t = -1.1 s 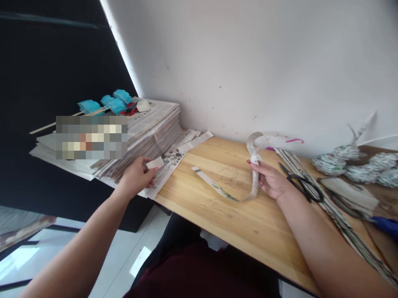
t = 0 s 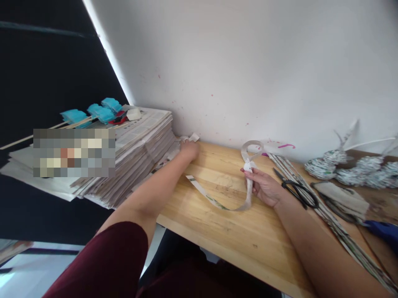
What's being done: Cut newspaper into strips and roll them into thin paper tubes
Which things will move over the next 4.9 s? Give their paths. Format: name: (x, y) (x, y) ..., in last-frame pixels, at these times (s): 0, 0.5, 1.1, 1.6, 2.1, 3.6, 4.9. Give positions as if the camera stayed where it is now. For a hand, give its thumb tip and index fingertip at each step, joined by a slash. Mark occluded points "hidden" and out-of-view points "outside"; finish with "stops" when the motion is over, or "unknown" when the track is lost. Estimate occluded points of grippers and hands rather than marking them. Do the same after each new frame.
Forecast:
long newspaper strip with fine print: (249, 192) (253, 192) (233, 213) (258, 223) (250, 212) (233, 203) (227, 208)
newspaper strip with photo print: (167, 158) (164, 166) stops
left hand: (194, 149)/(197, 147) (238, 222)/(239, 190) (194, 269)/(189, 276) unknown
right hand: (243, 172)/(242, 170) (249, 171)/(246, 167) (255, 164)/(254, 164) (263, 161)/(254, 165) (242, 172)/(233, 175) (222, 196)/(221, 197) outside

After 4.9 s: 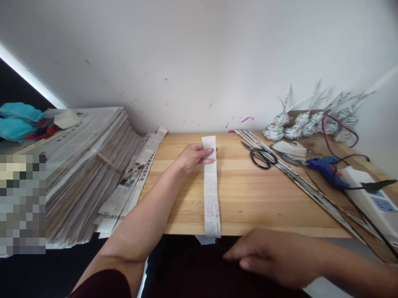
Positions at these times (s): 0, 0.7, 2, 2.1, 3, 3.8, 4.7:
left hand: (216, 151)/(215, 151) (222, 152)/(222, 157) (222, 154)/(221, 161) (222, 154)/(221, 161) (228, 162)/(223, 165) (221, 156)/(222, 156) (221, 151)/(221, 156)
right hand: (242, 265)/(230, 266) (220, 151)/(217, 158) (218, 152)/(215, 153) (218, 152)/(216, 152) (218, 149)/(223, 158) (278, 144)/(287, 147) (223, 150)/(221, 152)

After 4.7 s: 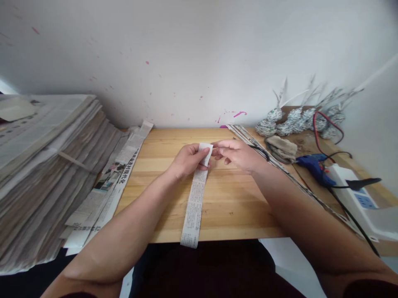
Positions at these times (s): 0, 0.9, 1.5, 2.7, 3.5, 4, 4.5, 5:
left hand: (212, 149)/(212, 154) (211, 148)/(209, 154) (214, 151)/(211, 158) (219, 158)/(218, 162) (217, 156)/(217, 158) (213, 149)/(212, 150) (213, 148)/(209, 150) (215, 159)/(212, 150)
right hand: (213, 148)/(211, 149) (219, 138)/(227, 155) (212, 148)/(210, 152) (212, 147)/(215, 154) (213, 150)/(213, 152) (214, 144)/(217, 152) (209, 153)/(212, 157) (210, 150)/(216, 155)

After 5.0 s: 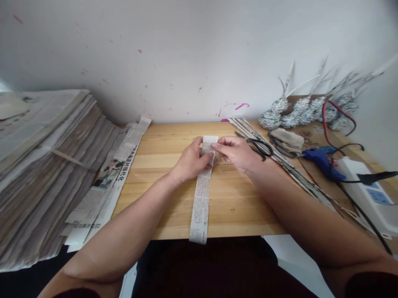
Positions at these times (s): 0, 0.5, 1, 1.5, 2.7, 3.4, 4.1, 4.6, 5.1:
left hand: (215, 153)/(212, 144) (217, 153)/(212, 145) (218, 150)/(214, 144) (216, 159)/(215, 148) (217, 153)/(215, 147) (211, 142)/(213, 146) (214, 146)/(212, 150) (214, 145)/(211, 153) (214, 146)/(210, 157)

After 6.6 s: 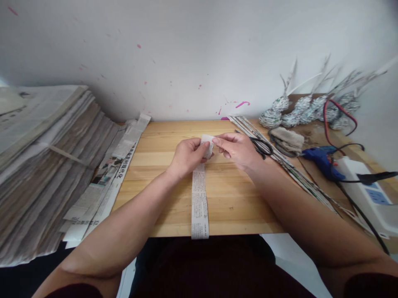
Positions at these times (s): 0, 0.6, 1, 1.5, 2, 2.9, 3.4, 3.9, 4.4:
left hand: (213, 142)/(210, 152) (214, 142)/(212, 152) (214, 145)/(212, 156) (211, 143)/(211, 151) (213, 145)/(212, 155) (213, 145)/(214, 151) (214, 144)/(214, 152) (216, 147)/(215, 151) (219, 148)/(217, 153)
right hand: (210, 140)/(212, 141) (210, 141)/(212, 143) (208, 143)/(217, 146) (210, 139)/(210, 141) (210, 141)/(213, 143) (212, 140)/(209, 139) (210, 138)/(220, 146) (209, 140)/(213, 145) (209, 139)/(217, 147)

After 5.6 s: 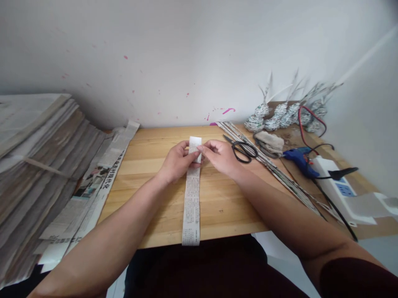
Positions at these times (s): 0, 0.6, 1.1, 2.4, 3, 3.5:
left hand: (202, 152)/(200, 147) (202, 152)/(200, 148) (199, 147)/(198, 148) (201, 147)/(201, 153) stops
right hand: (196, 147)/(201, 154) (264, 130)/(269, 130) (259, 132)/(267, 135) (201, 145)/(201, 149) stops

